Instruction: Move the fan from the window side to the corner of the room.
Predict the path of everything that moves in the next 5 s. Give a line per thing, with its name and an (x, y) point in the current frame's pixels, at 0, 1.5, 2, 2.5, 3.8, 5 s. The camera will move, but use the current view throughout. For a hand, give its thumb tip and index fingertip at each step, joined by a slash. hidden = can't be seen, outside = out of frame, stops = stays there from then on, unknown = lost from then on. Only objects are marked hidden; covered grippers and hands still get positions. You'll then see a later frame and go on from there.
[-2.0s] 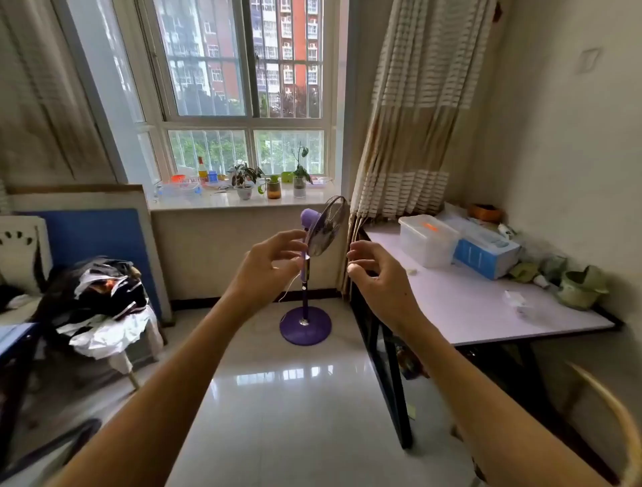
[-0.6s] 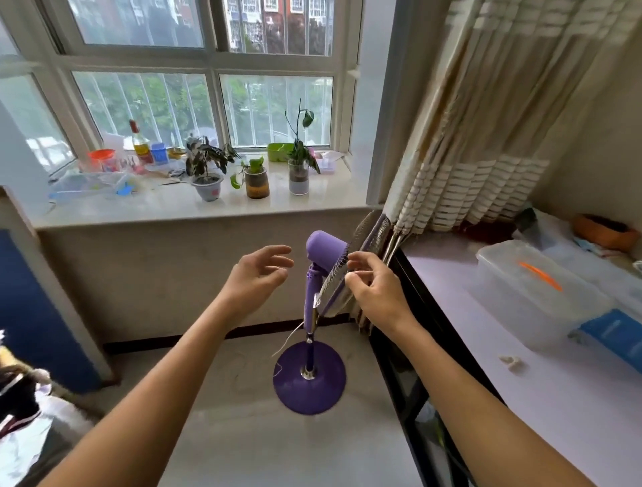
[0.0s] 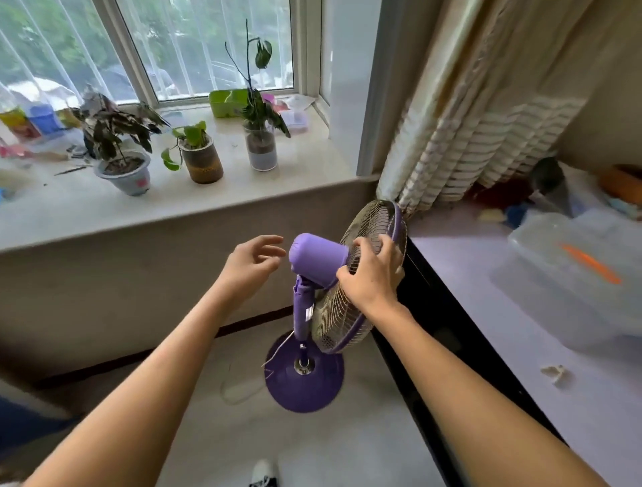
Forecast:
purple pedestal fan: (313, 293) (310, 278) (307, 282) (306, 283) outside hidden
white power cord: (271, 359) (271, 359) (271, 359) (271, 359) outside hidden
left hand: (277, 262)/(284, 243) (295, 258)/(292, 235) (293, 291)/(287, 281) (312, 305)/(306, 296) (11, 417)/outside unknown
right hand: (344, 269)/(357, 244) (346, 238)/(344, 210) (314, 336)/(321, 325) (294, 330)/(301, 315) (120, 471)/(116, 433) unknown

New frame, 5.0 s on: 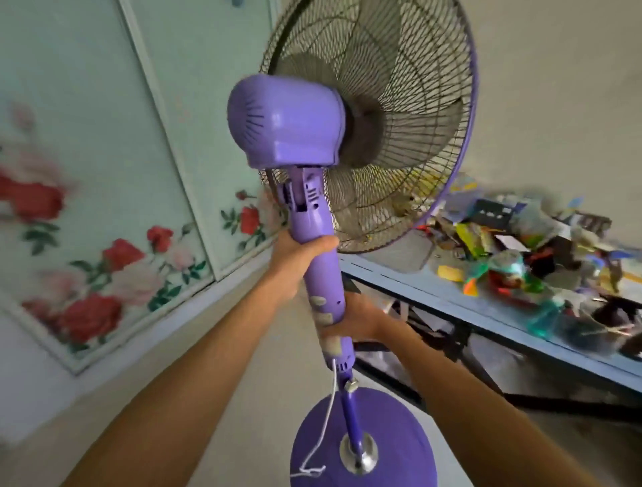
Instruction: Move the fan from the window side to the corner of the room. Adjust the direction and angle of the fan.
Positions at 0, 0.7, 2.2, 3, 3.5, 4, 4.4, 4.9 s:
purple pedestal fan: (316, 226) (185, 145) (265, 112) (292, 126) (303, 142) (312, 151) (316, 159) (313, 161)
white power cord: (319, 442) (223, 296) (249, 198) (274, 187) (285, 202) (294, 213) (298, 220) (296, 224)
left hand: (338, 242)/(327, 231) (203, 157)/(197, 154) (268, 121)/(267, 116) (297, 149)/(300, 146) (306, 169)/(309, 164) (313, 179)/(317, 177) (315, 186)/(319, 185) (312, 186)/(317, 183)
right hand: (322, 334)/(326, 315) (204, 218)/(209, 212) (258, 154)/(268, 154) (310, 112)/(327, 110) (315, 133)/(331, 132) (319, 144)/(333, 142) (320, 156)/(331, 151) (317, 161)/(329, 157)

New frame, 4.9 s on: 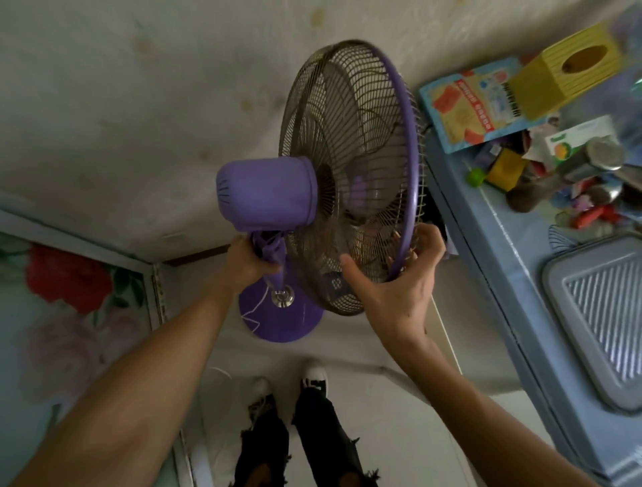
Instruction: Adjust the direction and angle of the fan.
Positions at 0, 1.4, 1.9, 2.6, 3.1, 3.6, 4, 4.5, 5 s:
purple pedestal fan: (279, 238) (278, 269) (266, 275) (266, 250) (262, 256) (264, 251) (256, 250) (252, 254) (240, 257)
left hand: (280, 270)/(275, 243) (234, 226)/(245, 183) (226, 217)/(232, 186) (241, 175)/(239, 184) (256, 185)/(262, 204) (272, 181)/(276, 204) (275, 185)/(275, 204) (270, 179)/(271, 199) (251, 156)/(255, 184)
right hand: (343, 258)/(415, 222) (345, 236)/(432, 180) (318, 222)/(347, 154) (278, 189)/(286, 231) (281, 188)/(267, 216) (285, 180)/(276, 210) (283, 185)/(276, 217) (280, 181)/(277, 213) (266, 159)/(266, 194)

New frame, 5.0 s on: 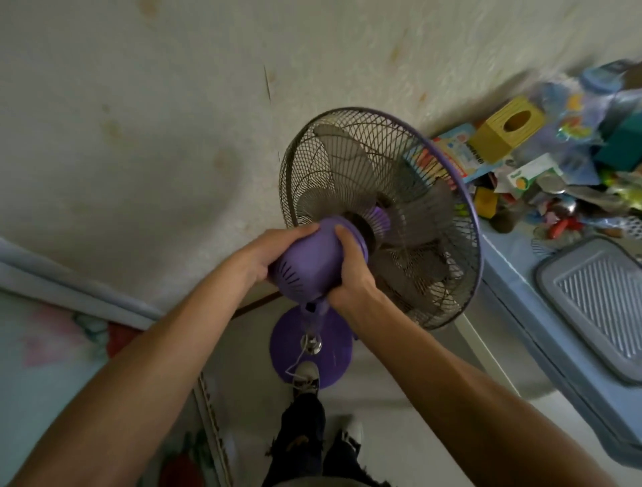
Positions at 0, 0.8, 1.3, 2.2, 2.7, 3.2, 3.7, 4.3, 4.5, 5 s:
purple pedestal fan: (317, 296) (320, 274) (321, 271) (332, 272) (330, 272) stops
left hand: (321, 226)/(316, 244) (337, 191)/(332, 213) (321, 183)/(318, 204) (326, 247)/(291, 202) (313, 240)/(292, 196) (312, 235)/(288, 194) (317, 238)/(290, 197) (298, 239)/(275, 205) (273, 261)/(257, 226) (227, 328)/(223, 300)
right hand: (332, 226)/(325, 249) (349, 197)/(346, 238) (353, 211)/(335, 235) (480, 242)/(538, 172) (464, 258)/(542, 190) (455, 263)/(538, 193) (465, 263)/(545, 194) (449, 269)/(489, 197) (376, 295)/(386, 240) (308, 334)/(307, 305)

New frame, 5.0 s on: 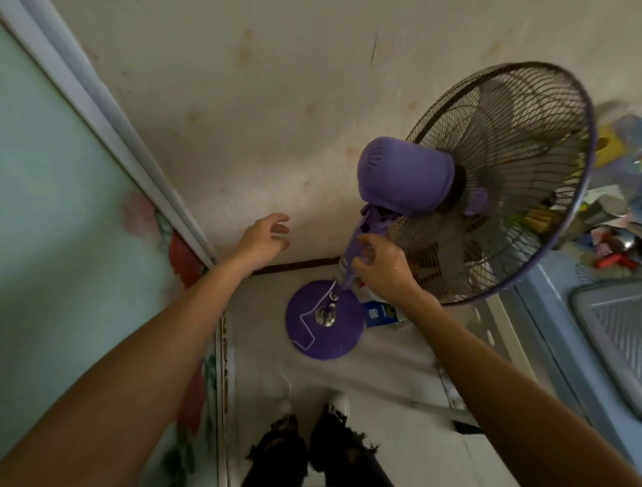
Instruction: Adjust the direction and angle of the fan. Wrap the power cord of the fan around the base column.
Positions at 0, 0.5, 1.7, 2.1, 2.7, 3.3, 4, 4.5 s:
white power cord: (304, 321) (304, 321) (288, 342) (269, 335) (280, 301) (301, 303) (299, 317) (292, 304)
left hand: (288, 238)/(289, 217) (277, 314)/(278, 300) (286, 346)/(285, 347) (253, 302)/(256, 309) (247, 281)/(255, 287) (283, 313)/(282, 322) (293, 324)/(300, 331) (288, 309)/(287, 321)
right hand: (355, 259)/(358, 239) (333, 305)/(335, 300) (316, 314)/(314, 316) (293, 331)/(299, 298) (301, 306)/(301, 296) (326, 305)/(322, 296) (323, 292)/(319, 292) (313, 353)/(302, 341)

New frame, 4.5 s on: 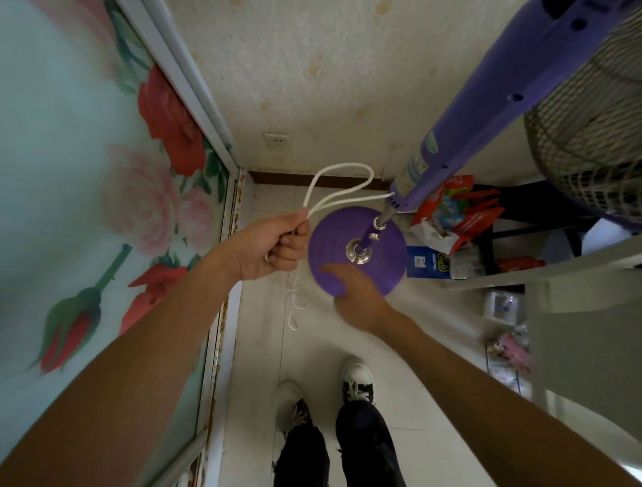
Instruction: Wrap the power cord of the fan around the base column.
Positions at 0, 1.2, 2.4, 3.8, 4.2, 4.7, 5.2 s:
white power cord: (316, 206) (328, 241) (325, 233) (324, 249) (312, 235) (322, 239) (324, 226)
left hand: (307, 212)/(301, 233) (316, 263)/(313, 274) (315, 238)/(319, 258) (306, 250)/(304, 259) (309, 250)/(304, 255) (312, 253)/(312, 261) (317, 238)/(316, 248)
right hand: (335, 294)/(322, 272) (368, 221)/(375, 229) (330, 300)/(332, 309) (373, 276)/(375, 277) (318, 162)/(324, 162) (399, 212)/(386, 220) (338, 233)/(336, 219)

